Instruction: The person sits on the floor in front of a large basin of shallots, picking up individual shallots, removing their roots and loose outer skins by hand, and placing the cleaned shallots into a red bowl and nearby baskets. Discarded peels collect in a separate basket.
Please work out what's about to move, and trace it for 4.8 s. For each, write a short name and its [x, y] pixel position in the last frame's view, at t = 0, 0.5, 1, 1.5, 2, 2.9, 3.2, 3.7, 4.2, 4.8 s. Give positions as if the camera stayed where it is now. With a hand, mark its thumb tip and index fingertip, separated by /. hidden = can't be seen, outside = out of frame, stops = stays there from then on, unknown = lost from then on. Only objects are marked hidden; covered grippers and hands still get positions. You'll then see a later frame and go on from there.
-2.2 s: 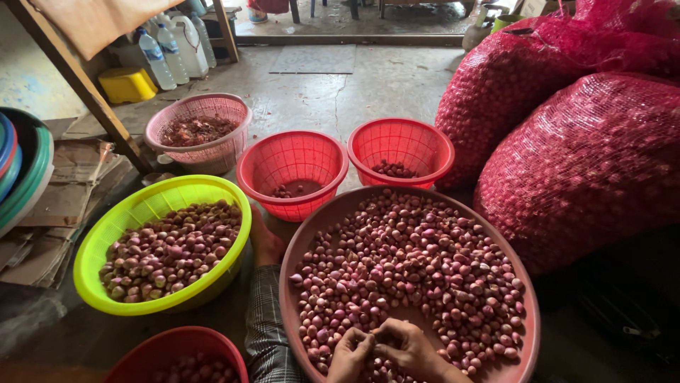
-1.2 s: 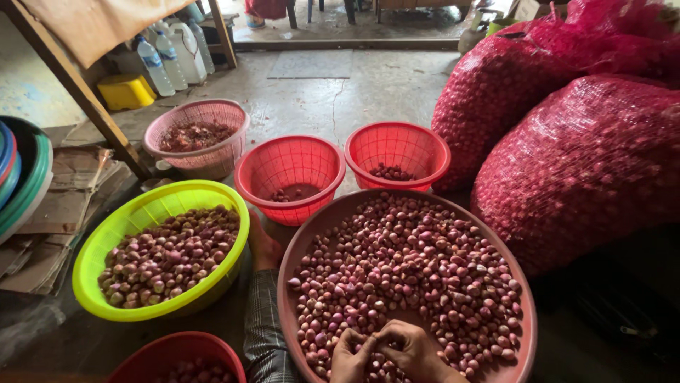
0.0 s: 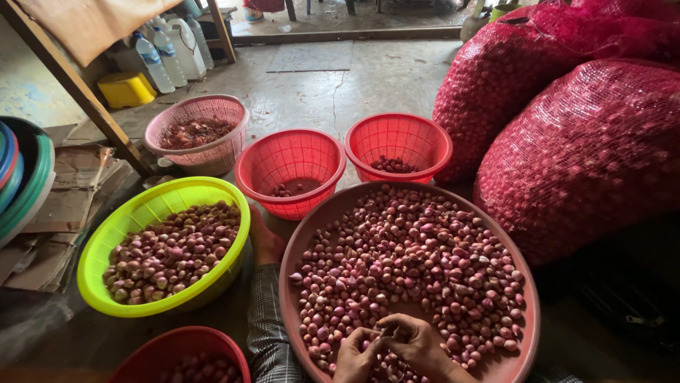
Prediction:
handful of shallots: [382, 335] [381, 338] [383, 331] [397, 334] [403, 337] hidden hidden hidden hidden hidden
left hand: [383, 336]/[382, 333] [377, 330]/[375, 336] [377, 331]/[373, 324] [344, 324]/[378, 319] [365, 321]/[387, 302] [380, 330]/[394, 325] [414, 349]/[417, 338] [421, 363]/[429, 353] [434, 364]/[435, 350] [414, 336]/[419, 344]
right hand: [382, 341]/[378, 327] [381, 344]/[378, 327] [393, 319]/[391, 311] [436, 295]/[404, 301] [406, 320]/[397, 321] [464, 322]/[458, 312] [458, 357]/[454, 345] [482, 370]/[477, 360] [464, 323]/[473, 314] [463, 310]/[461, 297]

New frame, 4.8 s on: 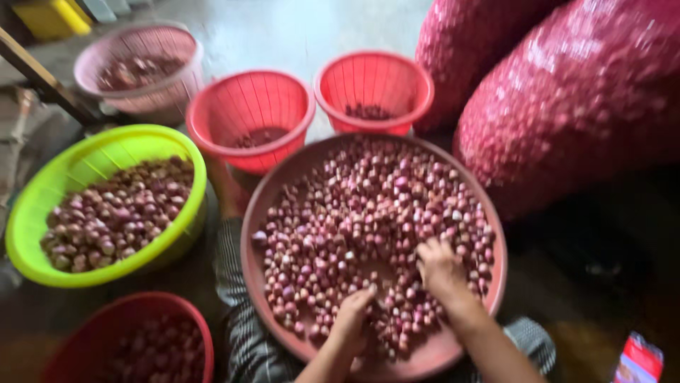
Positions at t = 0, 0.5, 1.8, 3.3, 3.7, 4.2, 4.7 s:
handful of shallots: [372, 306] [386, 293] [366, 303] hidden hidden hidden hidden
left hand: [373, 289]/[378, 296] [380, 288]/[384, 286] [341, 280]/[375, 276] [345, 279]/[362, 272] [382, 282]/[396, 280] [387, 285]/[402, 294] [376, 279]/[395, 284]
right hand: [421, 264]/[420, 252] [389, 287]/[385, 279] [400, 275]/[399, 261] [440, 197]/[438, 191] [432, 280]/[430, 260] [419, 291]/[418, 269] [417, 278]/[412, 263]

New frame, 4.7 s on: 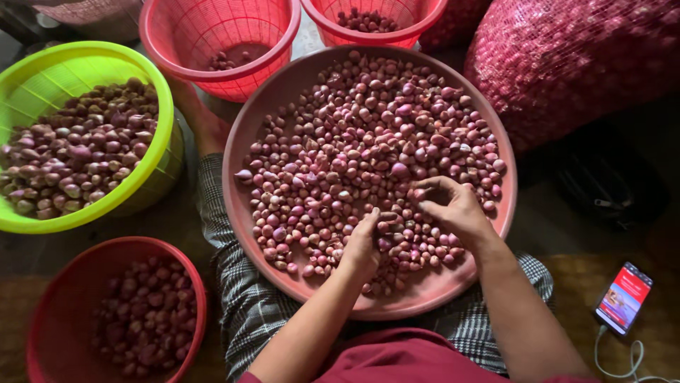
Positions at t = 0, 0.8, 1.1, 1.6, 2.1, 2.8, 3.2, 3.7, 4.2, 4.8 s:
handful of shallots: [382, 240] [369, 237] [359, 228] [338, 244] [278, 261] [340, 258] [390, 76] hidden hidden hidden
left hand: [374, 208]/[393, 212] [371, 215]/[377, 214] [355, 207]/[360, 205] [339, 227]/[350, 217] [252, 243]/[275, 229] [303, 239]/[337, 215] [314, 223]/[338, 208] [356, 231]/[367, 224] [352, 228]/[368, 228] [354, 227]/[369, 238]
right hand: [417, 206]/[412, 191] [393, 174]/[395, 159] [384, 197]/[380, 184] [330, 225]/[330, 222] [293, 194]/[282, 214] [345, 222]/[332, 230] [425, 55]/[401, 58] [420, 225]/[420, 212] [407, 222]/[418, 212] [424, 188]/[411, 174]

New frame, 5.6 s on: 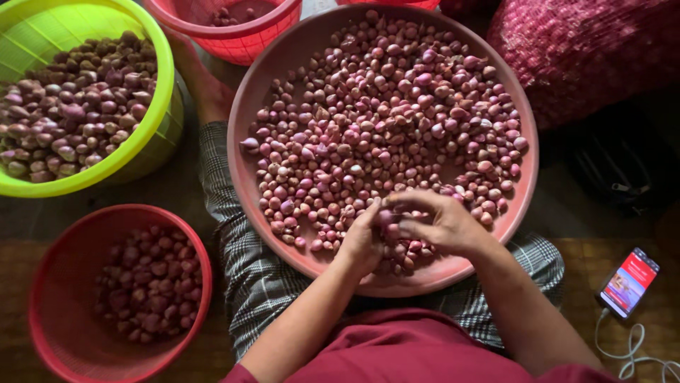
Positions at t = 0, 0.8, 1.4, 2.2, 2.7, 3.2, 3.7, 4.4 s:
handful of shallots: [388, 226] [385, 229] [389, 210] [393, 198] [411, 132] hidden hidden hidden
left hand: [379, 202]/[398, 202] [381, 201]/[387, 217] [386, 186]/[387, 190] [414, 189]/[411, 177] [392, 157]/[391, 131] [405, 186]/[402, 165] [436, 251]/[437, 245] [389, 201]/[399, 207]
right hand: [408, 220]/[398, 197] [446, 182]/[448, 170] [430, 190]/[436, 183] [402, 173]/[391, 180] [421, 99]/[409, 107] [451, 79]/[447, 62] [472, 230]/[464, 220] [441, 197]/[437, 184]

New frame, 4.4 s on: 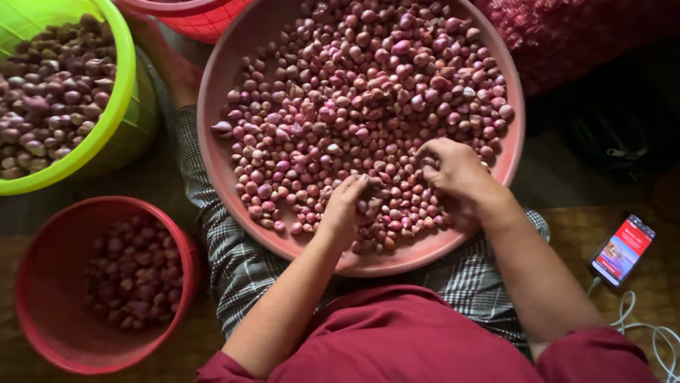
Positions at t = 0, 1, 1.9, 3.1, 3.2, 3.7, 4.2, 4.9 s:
handful of shallots: [368, 202] [325, 206] [315, 196] [361, 196] [362, 193] outside hidden hidden
left hand: [366, 177]/[377, 182] [314, 174]/[326, 183] [311, 187]/[309, 183] [375, 189]/[366, 167] [371, 187]/[363, 165] [273, 138]/[271, 133] [296, 191]/[301, 181] [291, 181]/[292, 161]
right hand: [420, 170]/[417, 157] [392, 209]/[387, 200] [353, 190]/[347, 178] [370, 173]/[354, 180] [378, 162]/[370, 165] outside [311, 205]/[306, 189] [317, 171]/[313, 162]

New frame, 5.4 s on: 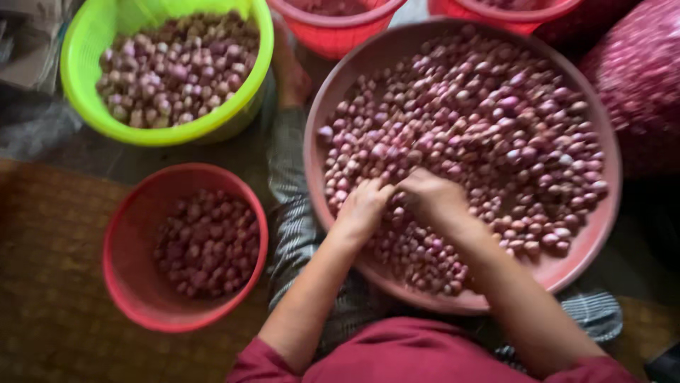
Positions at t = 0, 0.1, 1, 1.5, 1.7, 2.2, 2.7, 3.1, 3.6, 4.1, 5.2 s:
handful of shallots: hidden hidden [425, 205] [429, 201] [422, 202] [423, 209] [412, 206] [408, 205] [422, 199] [432, 204] outside
left hand: [379, 201]/[388, 194] [378, 201]/[387, 188] [435, 208]/[435, 195] [424, 202]/[425, 184] [425, 205]/[433, 193] [428, 210]/[428, 200] [421, 195]/[421, 189] [419, 199]/[411, 197] [429, 197]/[421, 185] [442, 204]/[454, 183] [447, 224]/[456, 207]
right hand: [408, 200]/[397, 190] [396, 192]/[390, 190] [431, 175]/[416, 184] [443, 176]/[428, 179] [434, 176]/[418, 182] [427, 175]/[418, 192] [417, 183]/[404, 193] [410, 184]/[400, 196] [429, 181]/[415, 177] [442, 170]/[412, 169] outside

